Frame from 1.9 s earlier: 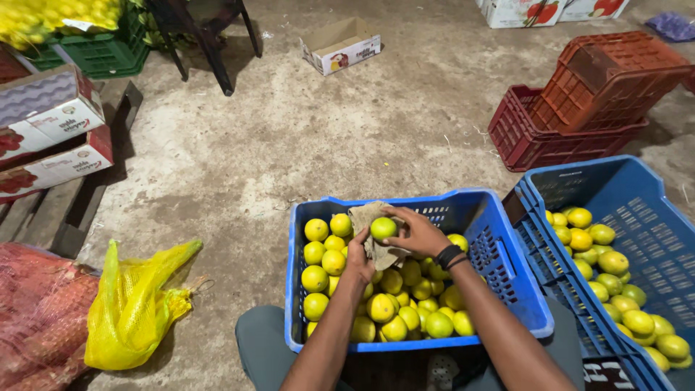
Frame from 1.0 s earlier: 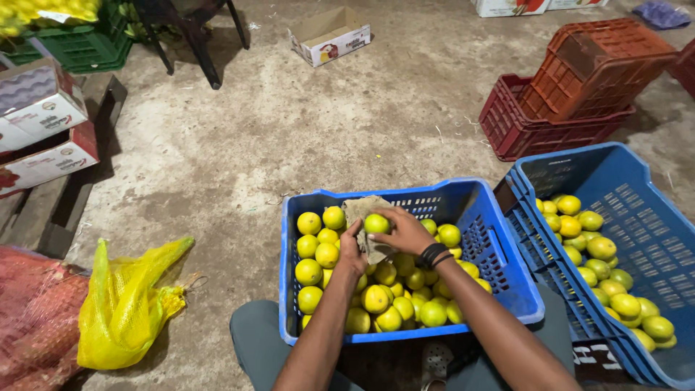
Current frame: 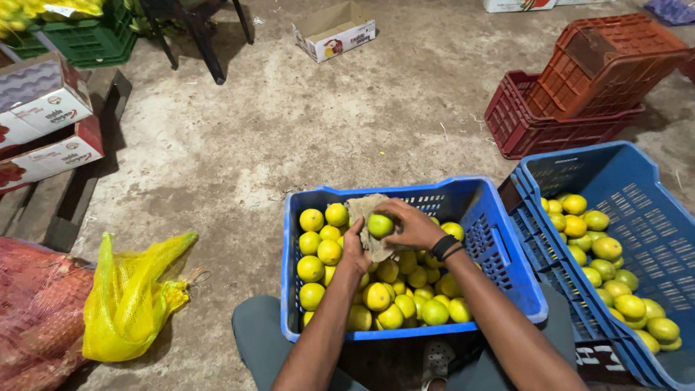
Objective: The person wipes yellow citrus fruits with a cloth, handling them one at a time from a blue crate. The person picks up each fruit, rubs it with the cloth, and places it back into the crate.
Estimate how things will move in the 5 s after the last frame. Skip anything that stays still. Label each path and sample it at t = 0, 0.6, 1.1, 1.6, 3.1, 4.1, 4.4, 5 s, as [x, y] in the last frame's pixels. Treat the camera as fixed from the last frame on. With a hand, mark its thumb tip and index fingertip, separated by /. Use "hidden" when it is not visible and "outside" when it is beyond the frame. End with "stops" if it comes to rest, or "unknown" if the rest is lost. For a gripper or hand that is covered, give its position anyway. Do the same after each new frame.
yellow-green citrus fruit: [380, 225] [382, 228] [564, 205] hidden hidden hidden hidden hidden
yellow-green citrus fruit: [432, 225] [432, 225] [432, 225] [428, 225] [390, 218] [378, 228] [377, 216] [392, 217]
left hand: [362, 216]/[383, 213] [365, 217]/[384, 215] [348, 213]/[364, 205] [350, 213]/[368, 205] [367, 217]/[384, 213] [360, 216]/[378, 212] [357, 216]/[373, 209] [364, 216]/[381, 209]
right hand: [383, 239]/[376, 211] [379, 241]/[376, 215] [530, 208]/[565, 193] [426, 234]/[425, 212] [384, 230]/[391, 206] [369, 238]/[372, 216] [378, 230]/[379, 207] [382, 229]/[390, 206]

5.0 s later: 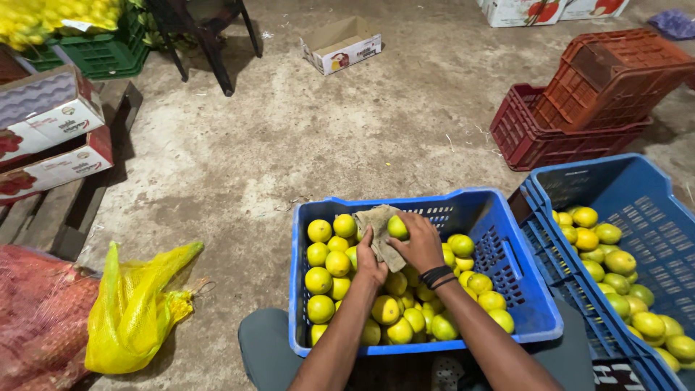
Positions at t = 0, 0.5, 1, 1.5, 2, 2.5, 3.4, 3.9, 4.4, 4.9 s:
yellow-green citrus fruit: [399, 227] [392, 228] [391, 226] [389, 227] [391, 225] [383, 238] [385, 235] [385, 238] [382, 236] [391, 241]
left hand: [369, 225]/[385, 218] [365, 225]/[380, 218] [363, 226]/[377, 218] [363, 227]/[378, 217] [358, 223]/[375, 212] [358, 226]/[379, 217] [348, 223]/[376, 212] [350, 223]/[378, 214] [349, 221]/[377, 211] [370, 227]/[391, 225]
right hand: [388, 239]/[395, 216] [386, 240]/[391, 217] [383, 236]/[394, 213] [385, 241]/[391, 214] [385, 234]/[393, 209] [384, 236]/[390, 224] [382, 246]/[385, 218] [382, 247]/[384, 221] [384, 243]/[388, 221] [389, 253]/[383, 214]

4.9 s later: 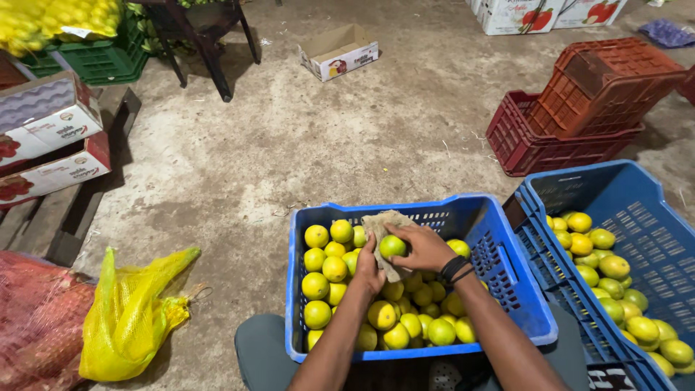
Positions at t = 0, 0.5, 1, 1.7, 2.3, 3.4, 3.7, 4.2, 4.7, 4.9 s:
beige cloth: [383, 234] [385, 238] [385, 240] [383, 244] [386, 237] [386, 250] stops
right hand: [390, 260]/[384, 221] [393, 258]/[393, 237] [389, 256]/[391, 230] [393, 257]/[395, 229] [394, 264]/[389, 234] [401, 258]/[397, 226] [401, 267]/[392, 241] [396, 256]/[389, 231] [403, 254]/[385, 232] [394, 258]/[384, 234]

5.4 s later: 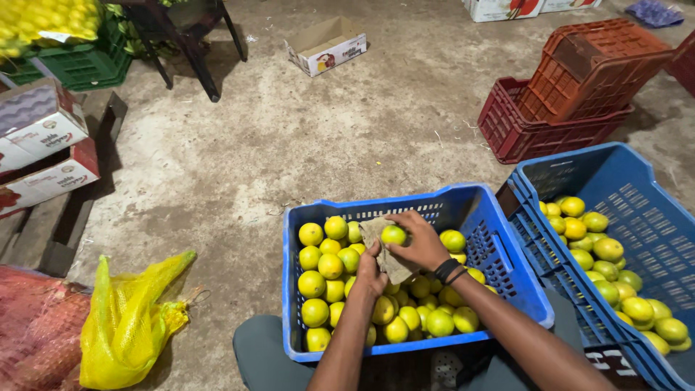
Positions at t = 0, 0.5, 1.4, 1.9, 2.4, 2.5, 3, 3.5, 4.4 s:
beige cloth: [381, 245] [394, 247] [379, 238] [384, 237] [376, 239] [383, 229] [373, 239] [382, 235] [382, 243]
yellow-green citrus fruit: [393, 236] [452, 228] hidden hidden hidden hidden hidden hidden hidden
yellow citrus fruit: hidden hidden hidden [411, 218] [388, 235] [381, 244] [386, 235] [386, 250] [396, 243]
left hand: [377, 238]/[391, 233] [372, 239]/[389, 233] [358, 237]/[372, 228] [361, 235]/[376, 226] [366, 235]/[384, 228] [366, 232]/[388, 229] [364, 236]/[378, 227] [369, 238]/[387, 233] [375, 240]/[389, 234]
right hand: [390, 247]/[389, 218] [447, 240]/[446, 212] [443, 285]/[437, 266] [409, 229]/[415, 205] [387, 242]/[392, 223] [385, 249]/[382, 230] [386, 253]/[385, 222] [389, 260]/[382, 234] [390, 257]/[393, 227]

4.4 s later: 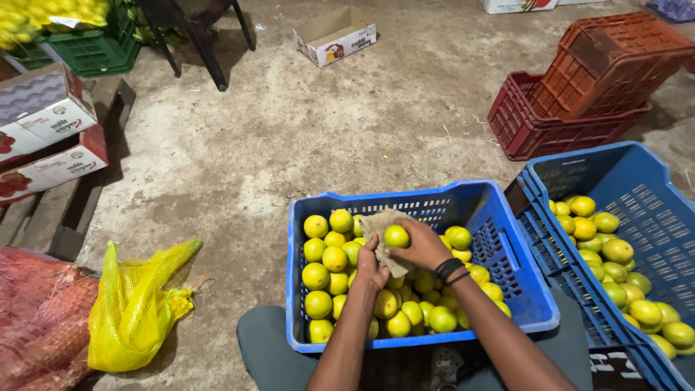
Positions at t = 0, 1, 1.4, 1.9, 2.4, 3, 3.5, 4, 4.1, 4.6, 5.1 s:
yellow citrus fruit: [396, 237] [394, 251] [394, 244] [400, 249] [394, 247] [396, 249] [402, 248] [403, 240] [402, 240] [403, 236] [397, 247]
right hand: [390, 250]/[393, 221] [392, 263]/[382, 238] [389, 254]/[390, 227] [393, 257]/[393, 231] [392, 260]/[392, 233] [395, 261]/[391, 234] [397, 261]/[392, 235] [399, 257]/[396, 230] [397, 258]/[396, 230] [397, 250]/[402, 223] [394, 261]/[393, 230]

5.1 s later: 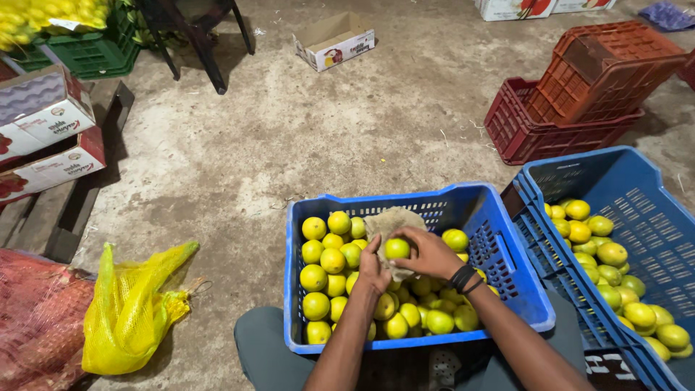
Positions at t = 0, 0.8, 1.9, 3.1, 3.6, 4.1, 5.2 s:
yellow citrus fruit: [397, 250] [400, 236] [406, 215] [394, 239] stops
left hand: [379, 233]/[396, 229] [379, 233]/[393, 226] [372, 228]/[386, 219] [372, 228]/[389, 222] [371, 232]/[386, 225] stops
right hand: [394, 264]/[393, 233] [398, 255]/[393, 224] [396, 227]/[411, 201] [393, 251]/[387, 221] [389, 255]/[386, 226] [393, 256]/[392, 231] [386, 255]/[390, 228]

